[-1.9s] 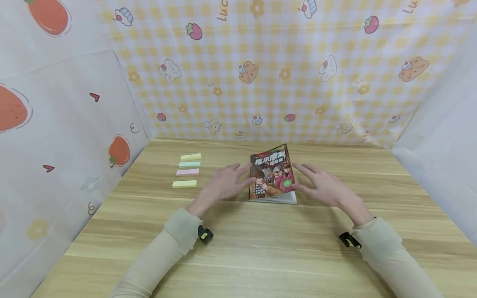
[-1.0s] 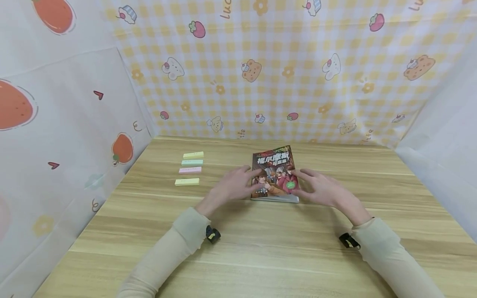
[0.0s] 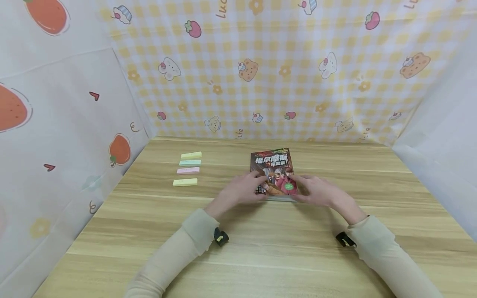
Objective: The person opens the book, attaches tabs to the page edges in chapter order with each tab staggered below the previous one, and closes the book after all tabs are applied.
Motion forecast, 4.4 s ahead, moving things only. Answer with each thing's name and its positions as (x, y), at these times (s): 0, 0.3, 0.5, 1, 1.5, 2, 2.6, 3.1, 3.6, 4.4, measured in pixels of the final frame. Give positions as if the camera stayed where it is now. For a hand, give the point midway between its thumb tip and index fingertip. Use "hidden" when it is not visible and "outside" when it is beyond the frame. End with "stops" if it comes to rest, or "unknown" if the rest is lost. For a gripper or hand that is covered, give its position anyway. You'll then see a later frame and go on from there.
right hand: (289, 187) (288, 189) (289, 190) (289, 192) (290, 190) (289, 184) (291, 180) (289, 185) (288, 181) (289, 171)

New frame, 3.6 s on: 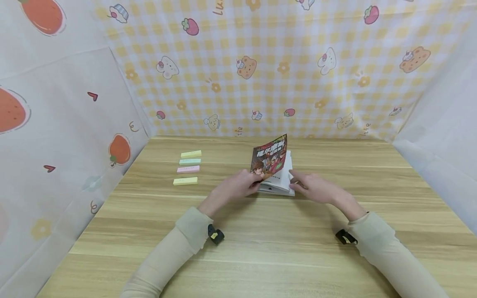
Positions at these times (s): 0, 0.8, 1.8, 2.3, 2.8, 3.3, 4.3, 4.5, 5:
left hand: (259, 186) (257, 186) (264, 186) (268, 181) (268, 173) (269, 166) (263, 159) (262, 159) (254, 162)
right hand: (288, 179) (289, 168) (288, 169) (287, 168) (283, 166) (275, 164) (265, 164) (264, 165) (260, 165)

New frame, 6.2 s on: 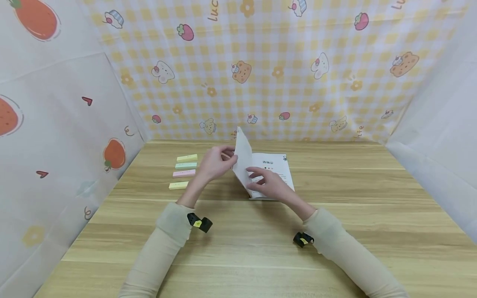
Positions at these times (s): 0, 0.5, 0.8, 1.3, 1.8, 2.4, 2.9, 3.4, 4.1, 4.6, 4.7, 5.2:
paperback book with illustrated cover: (259, 172) (255, 172) (255, 172) (252, 173) (252, 173) stops
left hand: (234, 154) (224, 153) (223, 155) (224, 163) (224, 166) (227, 171) (227, 174) stops
right hand: (243, 178) (241, 185) (241, 187) (240, 191) (240, 193) (240, 196) (240, 200) (239, 193) (244, 170) (244, 158) stops

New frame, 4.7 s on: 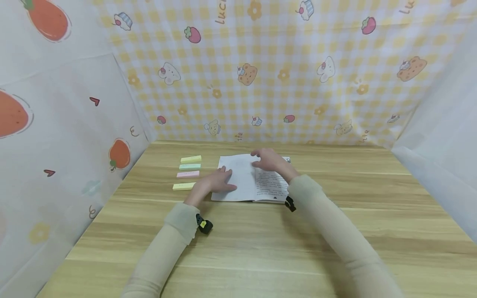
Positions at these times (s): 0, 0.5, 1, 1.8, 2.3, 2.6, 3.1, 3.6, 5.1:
right hand: (249, 160) (248, 163) (249, 164) (248, 165) (246, 170) (246, 171) (247, 177) (248, 180) (248, 189)

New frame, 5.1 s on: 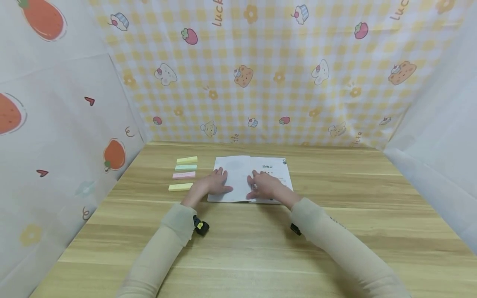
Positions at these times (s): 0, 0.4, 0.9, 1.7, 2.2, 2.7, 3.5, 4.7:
right hand: (244, 189) (247, 195) (245, 194) (246, 192) (251, 192) (257, 191) (269, 191) (278, 192)

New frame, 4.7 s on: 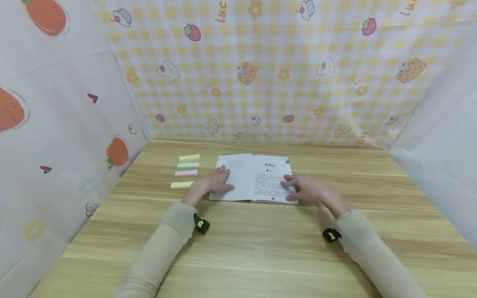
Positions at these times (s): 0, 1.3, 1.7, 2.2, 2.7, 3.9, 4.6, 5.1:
left hand: (228, 178) (226, 167) (224, 160) (214, 151) (207, 148) (193, 148) (184, 152) (183, 156)

